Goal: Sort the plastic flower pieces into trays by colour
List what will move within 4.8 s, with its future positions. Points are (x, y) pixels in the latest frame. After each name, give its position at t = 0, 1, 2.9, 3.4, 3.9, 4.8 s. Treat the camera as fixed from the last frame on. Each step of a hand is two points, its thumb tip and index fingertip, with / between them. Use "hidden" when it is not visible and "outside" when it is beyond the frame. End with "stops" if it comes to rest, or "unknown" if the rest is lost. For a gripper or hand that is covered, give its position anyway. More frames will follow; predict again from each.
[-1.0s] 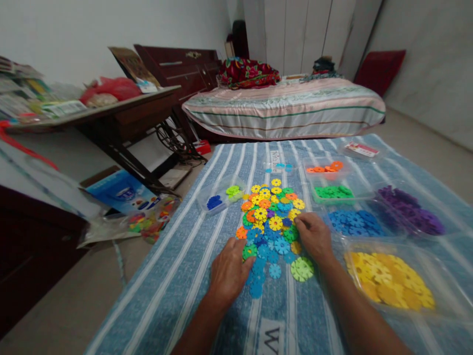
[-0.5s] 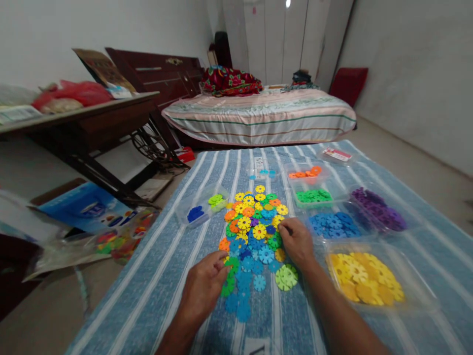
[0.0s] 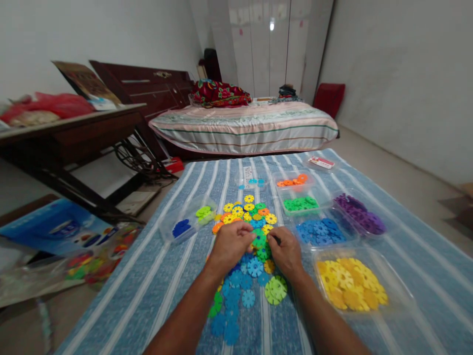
left hand: (257, 234)/(255, 231) (212, 306)/(207, 311) unknown

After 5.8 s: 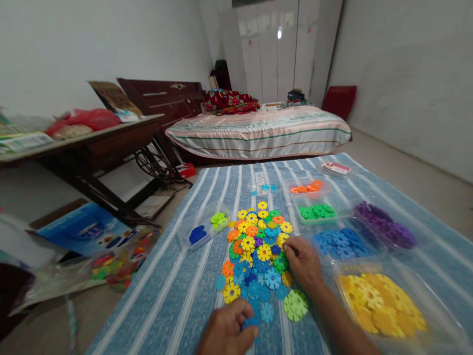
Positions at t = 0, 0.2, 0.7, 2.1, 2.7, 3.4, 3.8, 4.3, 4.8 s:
light blue flower piece: (252, 263) (252, 249) hidden hidden hidden hidden hidden hidden hidden
light blue flower piece: hidden hidden hidden (256, 325) (260, 337) (255, 281) (260, 170) hidden hidden

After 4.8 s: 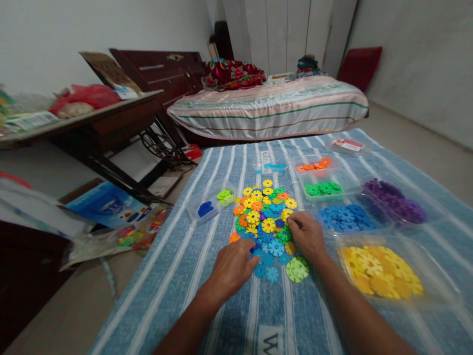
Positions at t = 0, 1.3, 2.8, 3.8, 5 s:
light blue flower piece: (259, 270) (261, 200) hidden hidden hidden
light blue flower piece: (272, 275) (272, 275) (272, 275) (275, 277) (276, 284)
left hand: (256, 258)/(255, 256) (267, 201)/(262, 199) (270, 274)/(268, 271) (275, 283)/(274, 278) (273, 289)/(271, 288)

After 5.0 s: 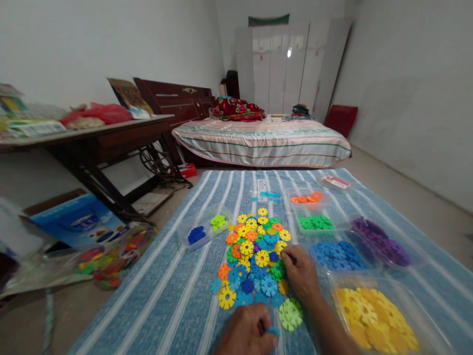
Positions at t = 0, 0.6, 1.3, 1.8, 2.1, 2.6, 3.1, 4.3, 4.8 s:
light blue flower piece: (272, 332) (270, 188) hidden hidden hidden hidden hidden hidden hidden
left hand: (267, 340)/(265, 338) (272, 184)/(269, 186) (222, 280)/(222, 284) (217, 293)/(217, 292) (216, 295)/(214, 296) (249, 313)/(245, 319) (265, 307)/(264, 304) (269, 183)/(269, 184) (243, 241)/(244, 244)

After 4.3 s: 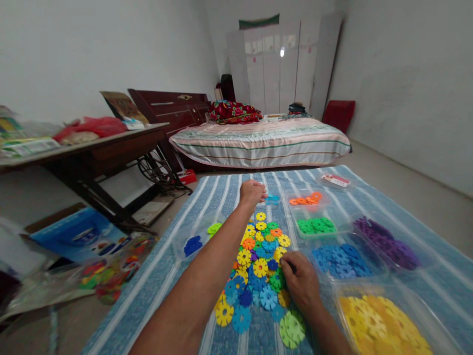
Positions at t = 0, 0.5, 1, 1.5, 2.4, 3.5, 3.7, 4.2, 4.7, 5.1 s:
yellow flower piece: (224, 313) (224, 313) (224, 313) (234, 327) (251, 345) stops
left hand: (265, 188)/(264, 188) (240, 252)/(241, 254) (225, 298)/(228, 294) (234, 270)/(230, 258) (250, 250)/(246, 245) (253, 258)/(249, 247) (251, 278)/(251, 259) (233, 291)/(239, 281) (237, 297)/(236, 288) (237, 286)/(234, 295)

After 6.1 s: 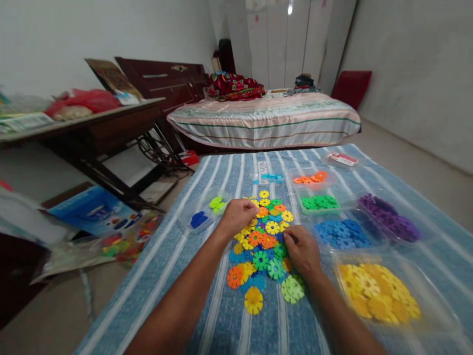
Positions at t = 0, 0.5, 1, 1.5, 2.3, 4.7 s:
orange flower piece: (235, 277) (234, 280) (233, 282) (276, 208) hidden hidden
left hand: (259, 211)/(258, 215) (236, 277)/(236, 270) (236, 278)/(232, 282) (276, 203)/(271, 205) (256, 261)/(253, 267) unknown

